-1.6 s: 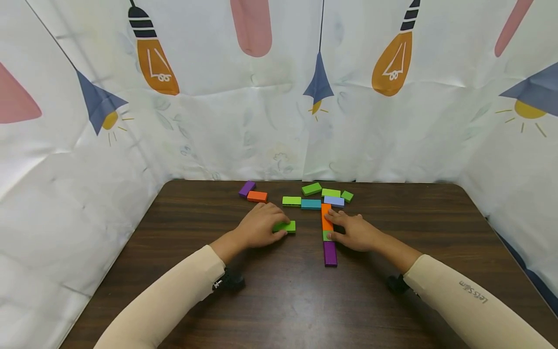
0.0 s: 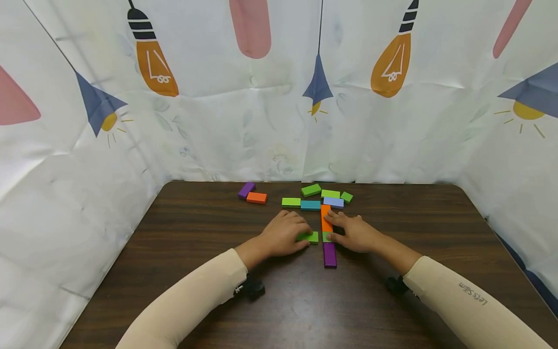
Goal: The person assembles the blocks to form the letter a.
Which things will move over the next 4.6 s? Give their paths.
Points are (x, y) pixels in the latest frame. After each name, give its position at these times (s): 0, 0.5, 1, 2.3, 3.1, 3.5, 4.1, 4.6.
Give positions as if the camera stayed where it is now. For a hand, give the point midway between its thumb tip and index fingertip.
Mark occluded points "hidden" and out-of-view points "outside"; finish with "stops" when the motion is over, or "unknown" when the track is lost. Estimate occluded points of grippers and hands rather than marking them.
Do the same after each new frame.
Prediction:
red-orange rectangular block: (256, 198) (256, 198) (256, 198) (260, 199) (259, 204) (260, 207) (271, 218) (279, 226)
left hand: (302, 241) (306, 241) (306, 239) (256, 201) (251, 206) (250, 209) (264, 219) (272, 229)

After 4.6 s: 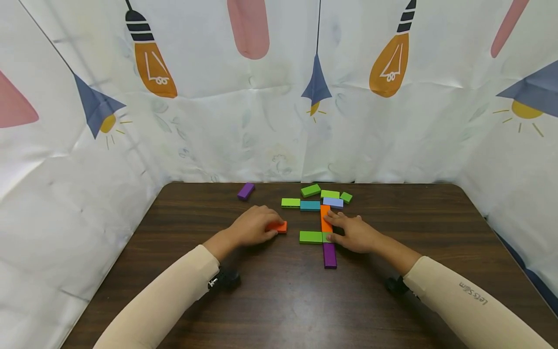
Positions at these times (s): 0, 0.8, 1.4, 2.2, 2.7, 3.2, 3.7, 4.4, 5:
red-orange rectangular block: (279, 227) (287, 235) stops
violet rectangular block: (246, 190) (246, 190) (246, 190) (246, 190) (246, 190) (246, 190) (247, 189) (245, 197) (244, 202)
left hand: (272, 229) (280, 239) (284, 240) (286, 239) (268, 217) (247, 202) (239, 202) stops

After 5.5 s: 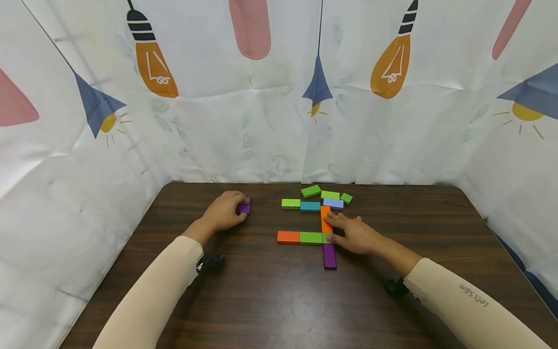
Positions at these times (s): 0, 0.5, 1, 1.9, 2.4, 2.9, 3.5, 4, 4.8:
violet rectangular block: (245, 206) (245, 209) (258, 221) (266, 241) (269, 248) stops
left hand: (236, 209) (237, 214) (250, 224) (258, 245) (260, 252) (262, 255) (265, 246) (267, 247) (271, 232)

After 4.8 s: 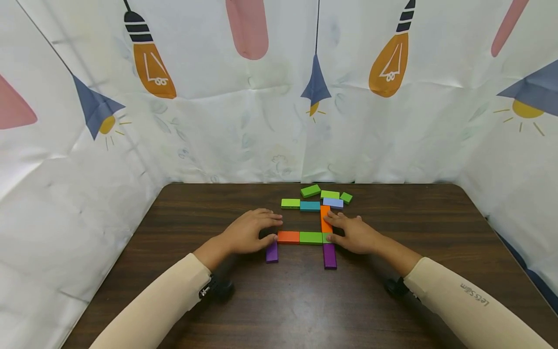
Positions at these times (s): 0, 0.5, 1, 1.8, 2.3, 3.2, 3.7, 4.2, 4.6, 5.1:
green rectangular block: (310, 191) (310, 191) (310, 191) (310, 190) (296, 189) (272, 196) (266, 203) (261, 212) (260, 213) (265, 218)
left hand: (271, 232) (279, 210) (292, 206) (298, 203) (284, 201) (261, 208) (257, 215) (252, 219) (252, 218) (255, 223)

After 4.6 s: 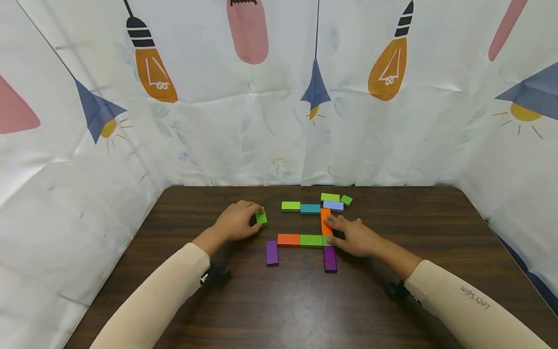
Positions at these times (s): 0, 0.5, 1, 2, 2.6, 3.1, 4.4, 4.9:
green rectangular block: (261, 216) (266, 221) (271, 234) (278, 263) (279, 275) (280, 283) (283, 278) (284, 277)
left hand: (253, 221) (255, 226) (261, 242) (267, 273) (269, 286) (269, 295) (268, 284) (269, 283)

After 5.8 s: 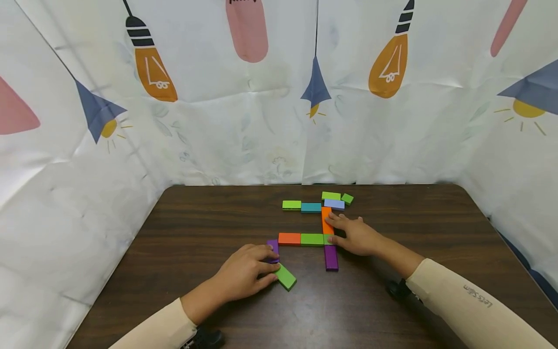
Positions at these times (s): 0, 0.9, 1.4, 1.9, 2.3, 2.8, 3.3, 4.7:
light blue rectangular block: (334, 204) (334, 204) (334, 204) (334, 204) (334, 204) (349, 212) (354, 221) (321, 259)
right hand: (320, 230) (319, 230) (321, 228) (333, 211) (334, 214) (346, 220) (351, 226) (317, 265)

